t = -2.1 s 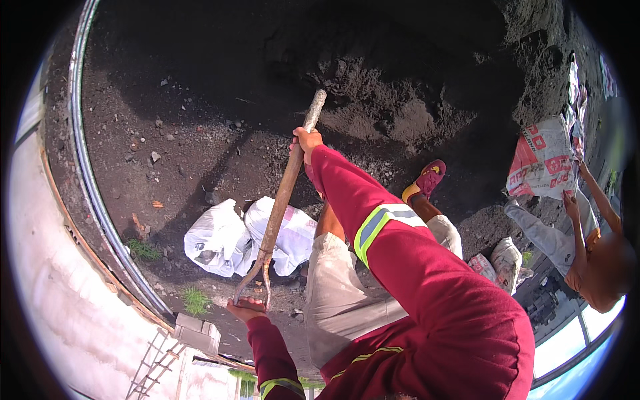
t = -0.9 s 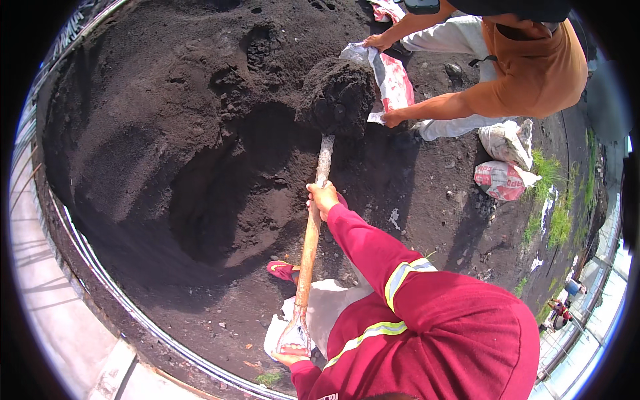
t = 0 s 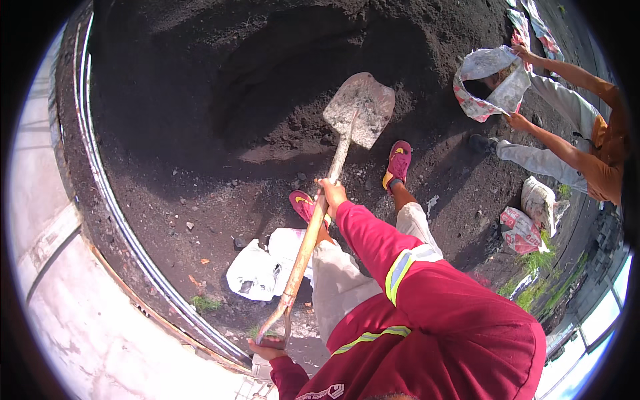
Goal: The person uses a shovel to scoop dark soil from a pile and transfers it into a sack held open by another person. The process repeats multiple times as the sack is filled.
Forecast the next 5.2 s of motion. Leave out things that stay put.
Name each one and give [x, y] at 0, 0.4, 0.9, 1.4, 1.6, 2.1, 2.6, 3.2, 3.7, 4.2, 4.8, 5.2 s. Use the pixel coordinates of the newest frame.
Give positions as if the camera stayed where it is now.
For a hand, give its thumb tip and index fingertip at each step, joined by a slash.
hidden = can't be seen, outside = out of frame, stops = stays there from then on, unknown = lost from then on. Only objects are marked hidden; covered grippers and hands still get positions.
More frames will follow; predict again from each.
wooden-handled shovel: [320, 210] [281, 250] [310, 190] [455, 163] [464, 158] [268, 222] [314, 163] [483, 128] [246, 227] [242, 142] [448, 108] [316, 147]
left hand: [246, 343]/[266, 343] [259, 355]/[273, 354] [268, 304]/[283, 304] [372, 328]/[364, 309] [407, 316]/[384, 299] [229, 353]/[246, 354] [242, 299]/[262, 301] [440, 300]/[399, 271] [205, 378]/[222, 376] [205, 315]/[223, 316] [309, 241]/[312, 237] [175, 298]/[202, 304]
right hand: [320, 180]/[324, 182] [274, 233]/[279, 233] [308, 150]/[314, 152] [459, 117]/[455, 122] [476, 109]/[471, 111] [266, 196]/[271, 200] [316, 130]/[322, 134] [483, 86]/[479, 90] [236, 203]/[243, 206] [238, 101]/[245, 104] [456, 80]/[451, 84] [325, 118]/[327, 124]

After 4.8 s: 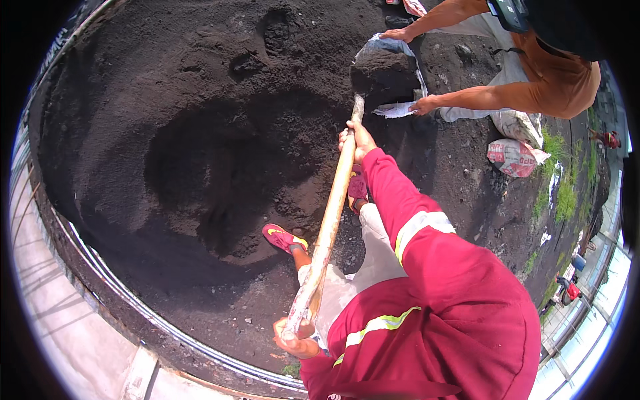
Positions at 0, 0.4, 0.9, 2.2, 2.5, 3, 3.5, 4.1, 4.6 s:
wooden-handled shovel: [341, 183] [285, 250] [237, 275] [297, 220] [261, 308] [237, 267] [284, 233] [273, 226] [249, 264]
left hand: [287, 339]/[297, 327] [259, 379]/[277, 375] [270, 376]/[281, 371] [250, 352]/[268, 344] outside [257, 376]/[269, 370] [257, 371]/[275, 367] [233, 364]/[253, 359] [255, 377]/[270, 373]
right hand: [348, 122]/[347, 128] [279, 224]/[284, 225] [217, 247]/[222, 246] [307, 164]/[309, 169] [248, 291]/[254, 290] [223, 241]/[229, 241] [277, 200]/[282, 203] [276, 186]/[280, 189] [239, 235]/[246, 237]

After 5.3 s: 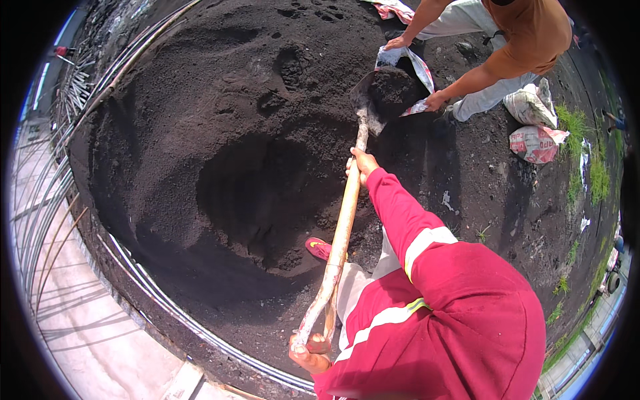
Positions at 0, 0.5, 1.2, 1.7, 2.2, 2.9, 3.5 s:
wooden-handled shovel: [350, 197] [249, 275] [247, 284] [293, 267] [305, 238] [308, 222] [309, 215]
left hand: [291, 353]/[307, 344] [212, 343]/[211, 340] [221, 272]/[210, 266] [279, 230]/[251, 228] [297, 179]/[261, 181] [307, 145]/[266, 151] [306, 132]/[269, 135]
right hand: [350, 151]/[349, 158] [293, 221]/[294, 224] [419, 258]/[419, 258] [438, 245]/[436, 246] [452, 258]/[448, 259] stops

